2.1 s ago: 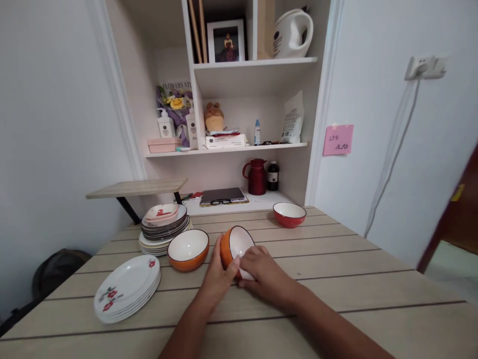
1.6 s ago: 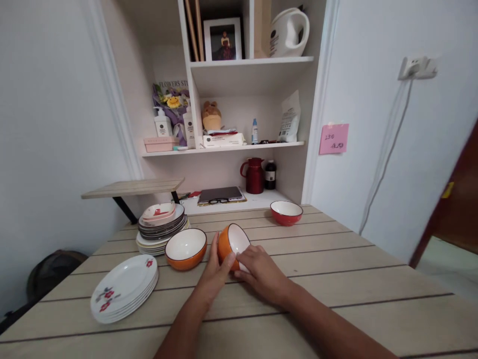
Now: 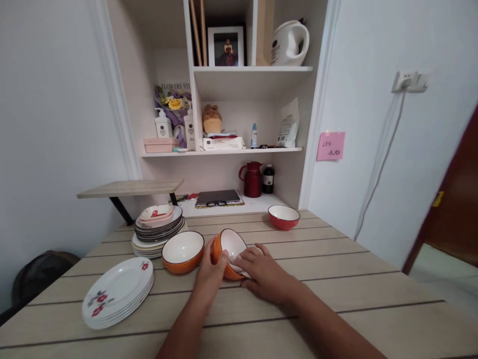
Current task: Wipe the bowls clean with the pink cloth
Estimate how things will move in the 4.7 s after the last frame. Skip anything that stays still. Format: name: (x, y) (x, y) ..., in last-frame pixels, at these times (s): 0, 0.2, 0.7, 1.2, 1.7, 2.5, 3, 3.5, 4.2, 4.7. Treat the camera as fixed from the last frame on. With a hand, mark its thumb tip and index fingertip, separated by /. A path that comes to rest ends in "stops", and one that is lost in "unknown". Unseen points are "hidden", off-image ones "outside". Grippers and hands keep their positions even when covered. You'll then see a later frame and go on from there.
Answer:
left hand: (224, 247)/(217, 238) (221, 245)/(209, 236) (228, 251)/(216, 236) (227, 248)/(213, 236) (228, 249)/(214, 237) (232, 255)/(218, 236) (231, 255)/(217, 236) (223, 247)/(212, 236) (225, 250)/(215, 238) (223, 246)/(215, 239)
right hand: (243, 283)/(230, 266) (238, 279)/(228, 269) (234, 286)/(229, 277) (242, 278)/(230, 265) (235, 284)/(228, 274) (236, 273)/(236, 274) (238, 287)/(232, 272) (235, 283)/(230, 276) (241, 285)/(230, 268) (244, 282)/(230, 270)

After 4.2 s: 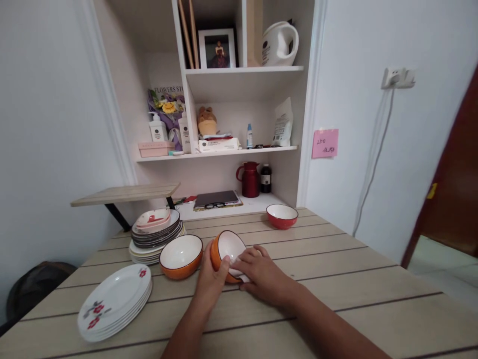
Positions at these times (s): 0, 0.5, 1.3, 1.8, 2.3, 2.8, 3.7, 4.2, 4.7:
pale pink cloth: (239, 273) (238, 273) (242, 275) (238, 266) (244, 269) (244, 273) (241, 262) (242, 277) (242, 270)
left hand: (224, 253)/(214, 241) (221, 249)/(214, 242) (233, 257)/(216, 240) (228, 254)/(213, 239) unknown
right hand: (241, 288)/(229, 271) (244, 285)/(229, 273) (234, 279)/(233, 280) (243, 280)/(230, 271) (237, 277)/(234, 277) (241, 284)/(233, 274) (245, 279)/(235, 273) (236, 293)/(232, 281) (238, 282)/(233, 277)

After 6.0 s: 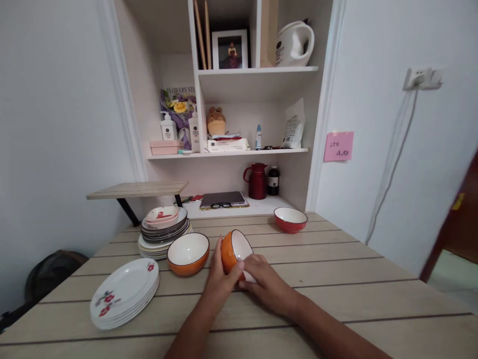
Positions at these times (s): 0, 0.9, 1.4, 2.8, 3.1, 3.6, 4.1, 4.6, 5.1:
right hand: (238, 284)/(238, 281) (239, 275)/(243, 279) (247, 285)/(235, 265) (238, 280)/(237, 281) (250, 287)/(239, 275) (240, 282)/(240, 281) (248, 281)/(236, 271) (247, 280)/(234, 270) (239, 280)/(239, 279)

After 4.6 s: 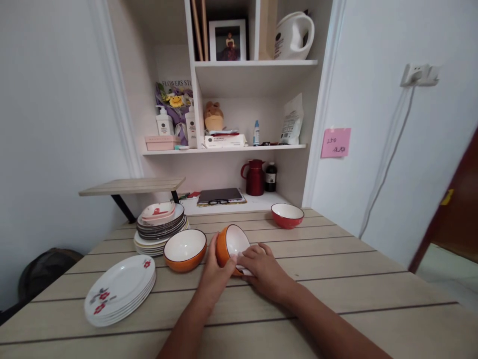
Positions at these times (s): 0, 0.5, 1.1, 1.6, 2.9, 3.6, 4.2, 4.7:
left hand: (232, 255)/(218, 235) (235, 254)/(218, 235) (237, 257)/(218, 235) (234, 254)/(220, 234) (233, 254)/(220, 234) (241, 258)/(223, 235) (243, 262)/(223, 234) (234, 253)/(220, 237)
right hand: (243, 276)/(231, 266) (235, 276)/(235, 275) (241, 275)/(237, 276) (248, 279)/(235, 268) (238, 290)/(233, 277) (242, 285)/(237, 275) (244, 280)/(241, 274) (237, 286)/(233, 281)

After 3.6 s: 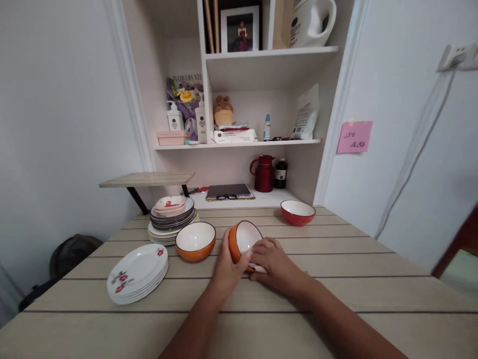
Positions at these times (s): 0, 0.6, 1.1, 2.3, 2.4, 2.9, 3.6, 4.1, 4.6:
pale pink cloth: (257, 266) (259, 264) hidden (257, 254) (255, 256) (258, 262) stops
right hand: (250, 276)/(245, 267) (252, 272)/(250, 266) (246, 277)/(242, 272) (257, 268)/(246, 261) (254, 270)/(245, 264) (255, 272)/(247, 264) (248, 272)/(243, 270) (254, 269)/(247, 271) (250, 270)/(243, 265)

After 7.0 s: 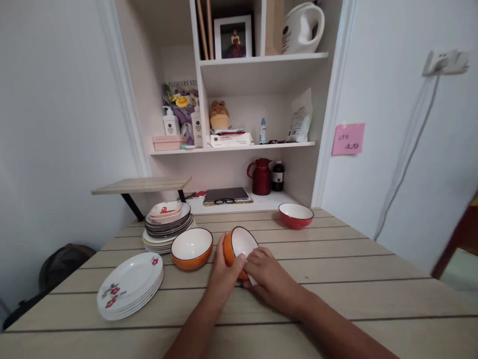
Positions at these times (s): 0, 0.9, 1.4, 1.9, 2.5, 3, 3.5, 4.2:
pale pink cloth: (251, 277) (253, 269) (256, 272) (254, 267) (251, 262) (253, 271) (246, 266) (252, 269)
left hand: (242, 253)/(225, 234) (242, 254)/(228, 234) (253, 265)/(229, 233) (247, 255)/(226, 234) (236, 246)/(226, 234) (238, 251)/(226, 233) (231, 249)/(225, 234) (240, 252)/(225, 234)
right hand: (249, 280)/(238, 276) (255, 283)/(242, 272) (244, 276)/(249, 277) (249, 280)/(246, 278) (258, 278)/(245, 274) (256, 282)/(241, 270) (248, 281)/(236, 268) (244, 279)/(240, 271)

